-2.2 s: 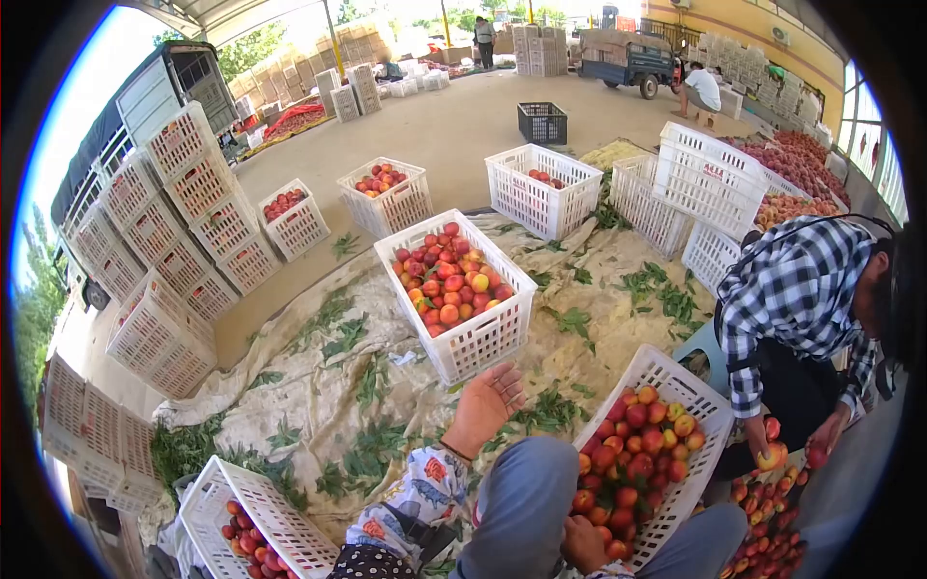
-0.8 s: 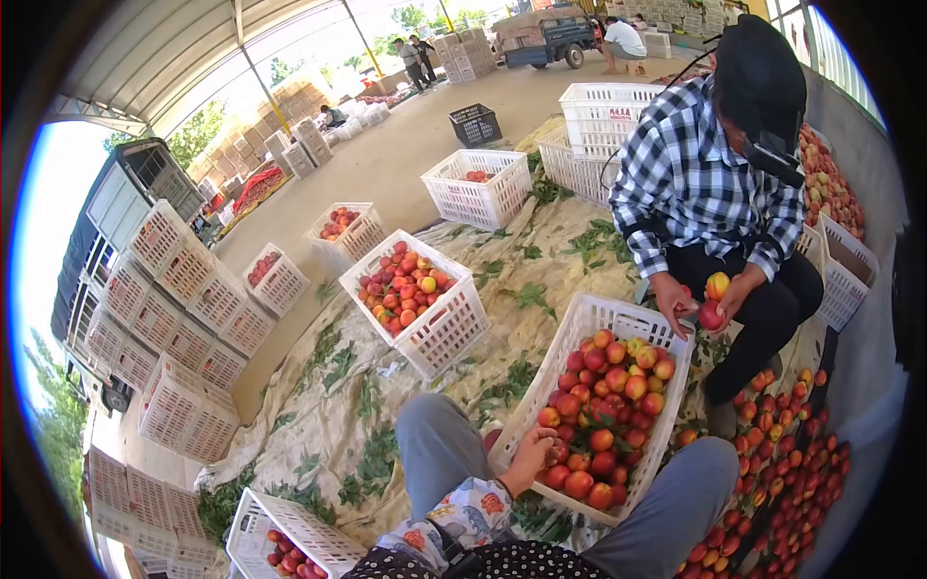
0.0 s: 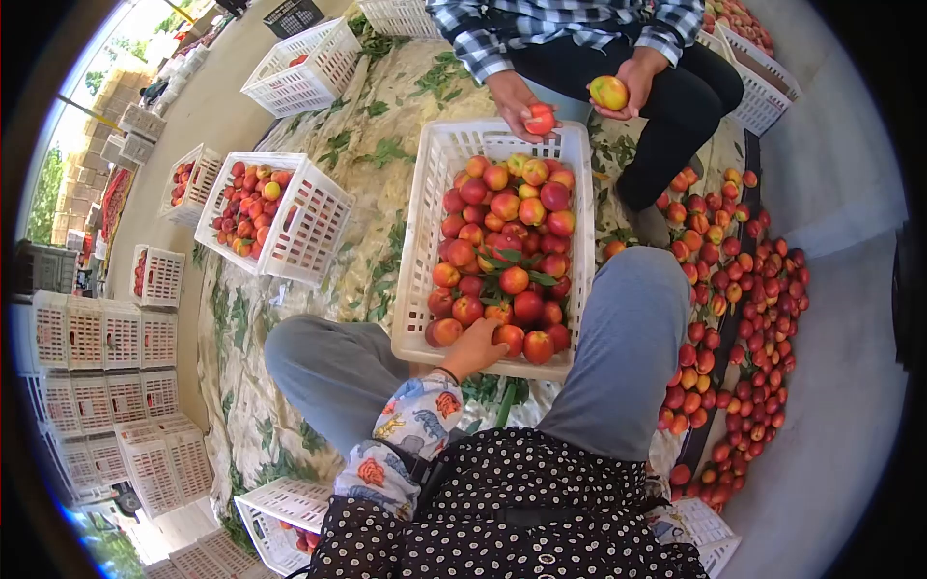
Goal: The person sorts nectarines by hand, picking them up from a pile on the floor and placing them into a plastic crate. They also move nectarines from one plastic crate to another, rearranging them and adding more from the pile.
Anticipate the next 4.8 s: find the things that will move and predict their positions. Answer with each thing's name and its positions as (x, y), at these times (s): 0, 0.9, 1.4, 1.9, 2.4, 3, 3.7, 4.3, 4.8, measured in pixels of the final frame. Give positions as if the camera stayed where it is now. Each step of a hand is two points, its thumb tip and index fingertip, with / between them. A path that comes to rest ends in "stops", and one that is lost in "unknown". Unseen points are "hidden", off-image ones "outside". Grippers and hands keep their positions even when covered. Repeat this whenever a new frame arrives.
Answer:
red-orange nectarine: hidden hidden hidden (700, 326) (685, 305) (698, 252) (289, 401) hidden hidden
left hand: (506, 346)/(496, 323) (529, 352)/(534, 335) (535, 352)/(535, 337) (538, 353)/(538, 337) (541, 344)/(545, 328) (594, 296)/(586, 236) (267, 416)/(294, 374) (260, 496)/(262, 478) (432, 292)/(448, 267)
right hand: (627, 425)/(626, 422) (644, 422)/(646, 416) (639, 352)/(657, 340) (685, 318)/(689, 319) (683, 308)/(688, 301) (720, 279)/(691, 202) (553, 294)/(533, 269) (572, 264)/(559, 241) (728, 371)/(725, 364)

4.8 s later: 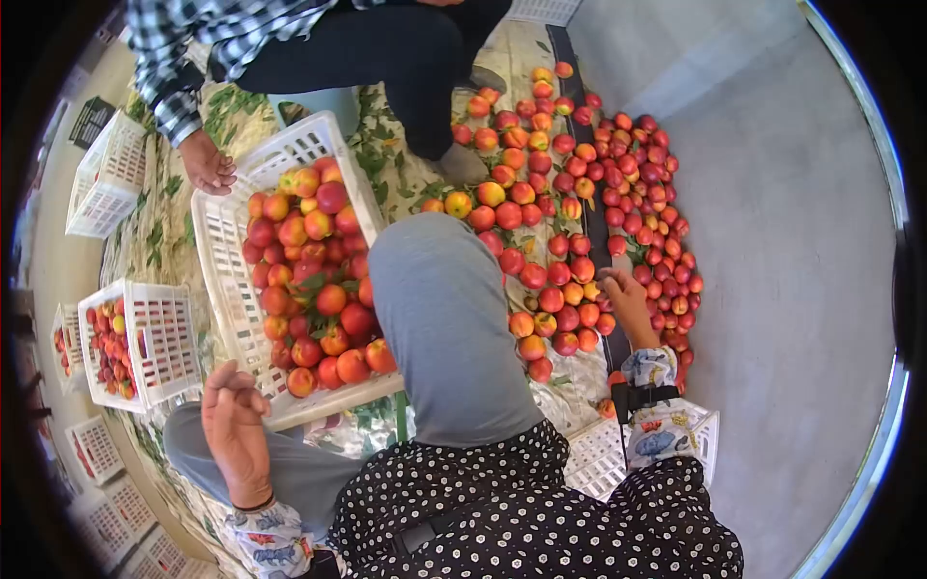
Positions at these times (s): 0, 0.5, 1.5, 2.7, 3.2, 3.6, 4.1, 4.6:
dark red nectarine: hidden hidden (568, 260) (458, 203) (419, 227) (315, 292) (262, 348) (266, 345)
red nectarine: hidden hidden hidden (533, 224) (484, 180) (313, 239) (261, 306) (258, 300)
left hand: (217, 395)/(223, 360) (342, 332)/(348, 318) (373, 261)/(380, 254) (438, 182)/(461, 187) (416, 185)/(435, 181) (286, 252)/(314, 226) (216, 337)/(244, 291) (226, 338)/(259, 299)
right hand: (605, 279)/(599, 271) (558, 332)/(561, 323) (578, 247)/(567, 243) (520, 229)/(533, 213) (486, 200)/(479, 160) (357, 189)/(332, 167) (265, 270)/(241, 245) (266, 321)/(246, 275)

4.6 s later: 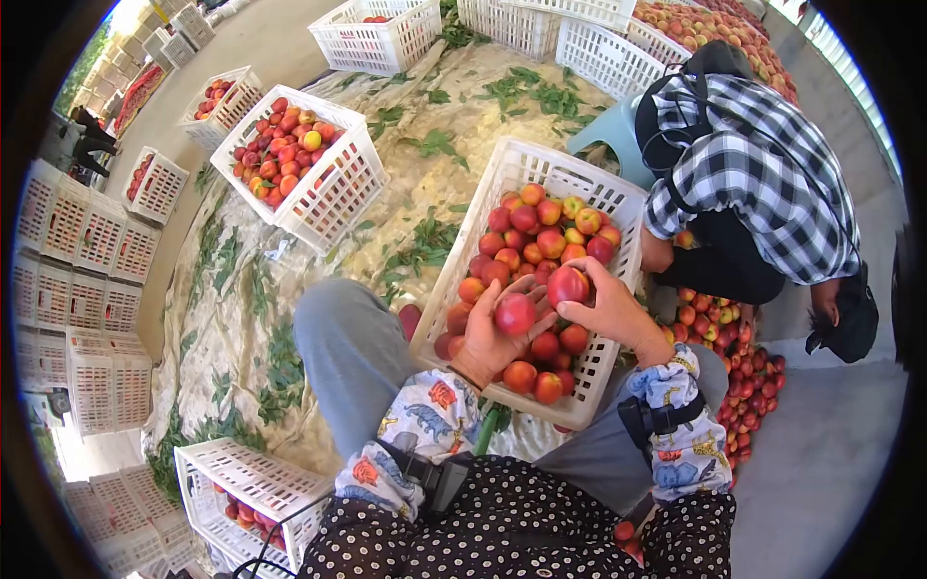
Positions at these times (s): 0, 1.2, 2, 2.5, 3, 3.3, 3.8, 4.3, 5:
red nectarine: (568, 287) (568, 311) hidden hidden hidden hidden hidden hidden hidden
orange and red nectarine: hidden hidden hidden hidden (662, 453) (707, 436) (742, 418) (746, 432) (747, 449)
yellow nectarine with red blush: hidden hidden hidden (666, 443) (666, 443) (661, 444) (652, 445) (745, 424) (743, 457)
left hand: (491, 275)/(538, 277) (526, 348)/(529, 338) (600, 356)/(608, 351) (752, 403)/(749, 410) (742, 398)/(738, 402) (736, 419)/(731, 410) (754, 410)/(741, 411) (761, 408)/(750, 419) (766, 455)/(756, 448)
right hand: (563, 306)/(570, 260) (563, 324)/(566, 302) (752, 357)/(757, 327) (632, 476)/(635, 473) (648, 435)/(660, 445) (710, 441)/(707, 430) (652, 445)/(659, 443) (772, 434)/(756, 404) (688, 398)/(692, 395)

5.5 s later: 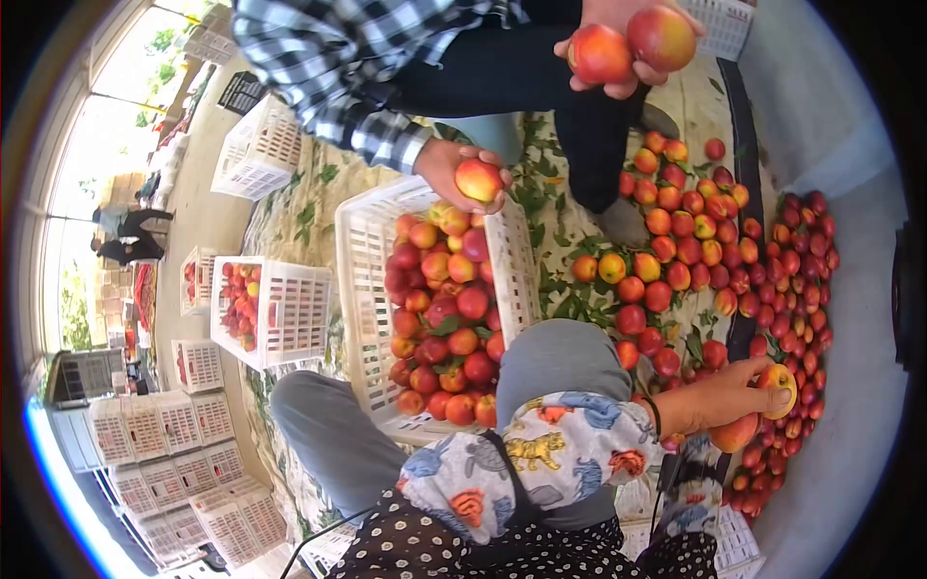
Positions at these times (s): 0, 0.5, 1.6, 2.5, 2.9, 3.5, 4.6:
orange and red nectarine: (733, 428) (572, 493) (274, 411) (302, 463) (352, 458) (465, 366) hidden
yellow nectarine with red blush: (775, 391) (691, 404) hidden (384, 337) stops
deep red nectarine: (709, 368) (694, 470) hidden hidden hidden hidden hidden
pinkish red nectarine: hidden (742, 394) (402, 308) (410, 302) (410, 302) (410, 302) hidden
left hand: (786, 391)/(783, 382) (622, 478)/(656, 415) (254, 410)/(268, 388) (321, 479)/(256, 435) (358, 482)/(343, 438) (408, 414)/(407, 397) (405, 401)/(407, 403)
right hand: (712, 347)/(706, 332) (721, 451)/(719, 376) (380, 361)/(389, 333) (302, 471)/(309, 434) (349, 479)/(346, 428) (462, 375)/(464, 349) (419, 384)/(407, 362)

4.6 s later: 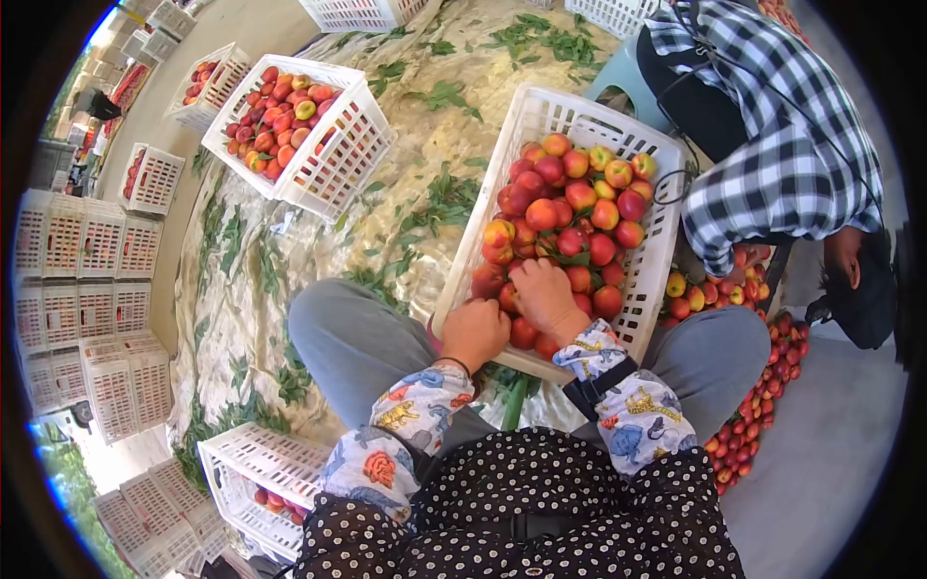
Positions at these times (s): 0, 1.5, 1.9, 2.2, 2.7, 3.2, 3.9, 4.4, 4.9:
yellow nectarine with red blush: (498, 233) (507, 256) (508, 262) (521, 245) (352, 148) hidden hidden hidden hidden
crimson nectarine: hidden hidden hidden hidden hidden (545, 207) (535, 169) (529, 146) (531, 151)
right hand: (515, 302)/(516, 273) (503, 273)/(511, 247) (501, 277)/(510, 247) (526, 224)/(508, 243) (348, 118)/(332, 142) (542, 196)/(548, 177) (531, 185)/(544, 183) (527, 163)/(529, 149) (568, 182)/(579, 154)

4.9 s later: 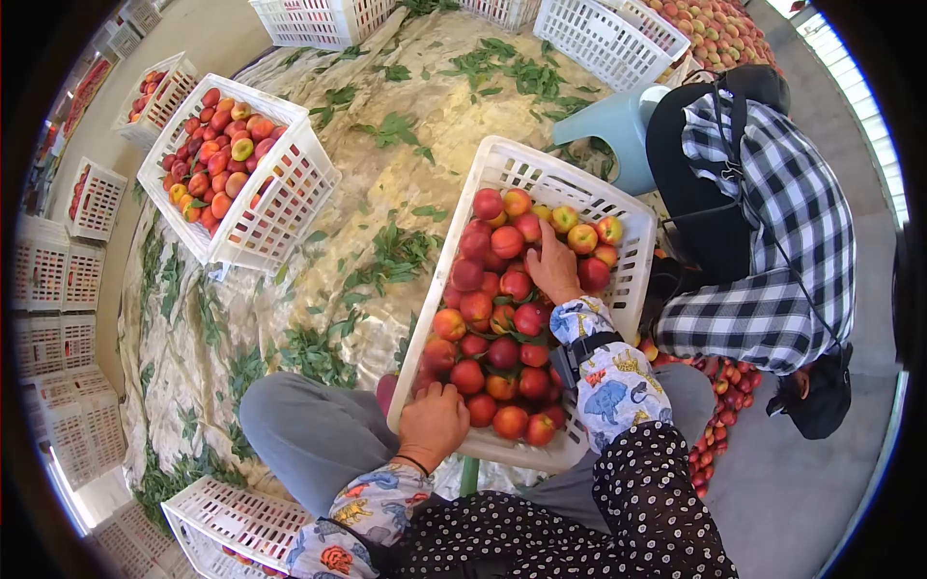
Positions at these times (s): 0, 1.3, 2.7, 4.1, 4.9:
right hand: (530, 251)/(544, 219) (506, 236)/(524, 204) (548, 219)/(568, 215) (577, 346)/(571, 327) (544, 368)/(556, 353)

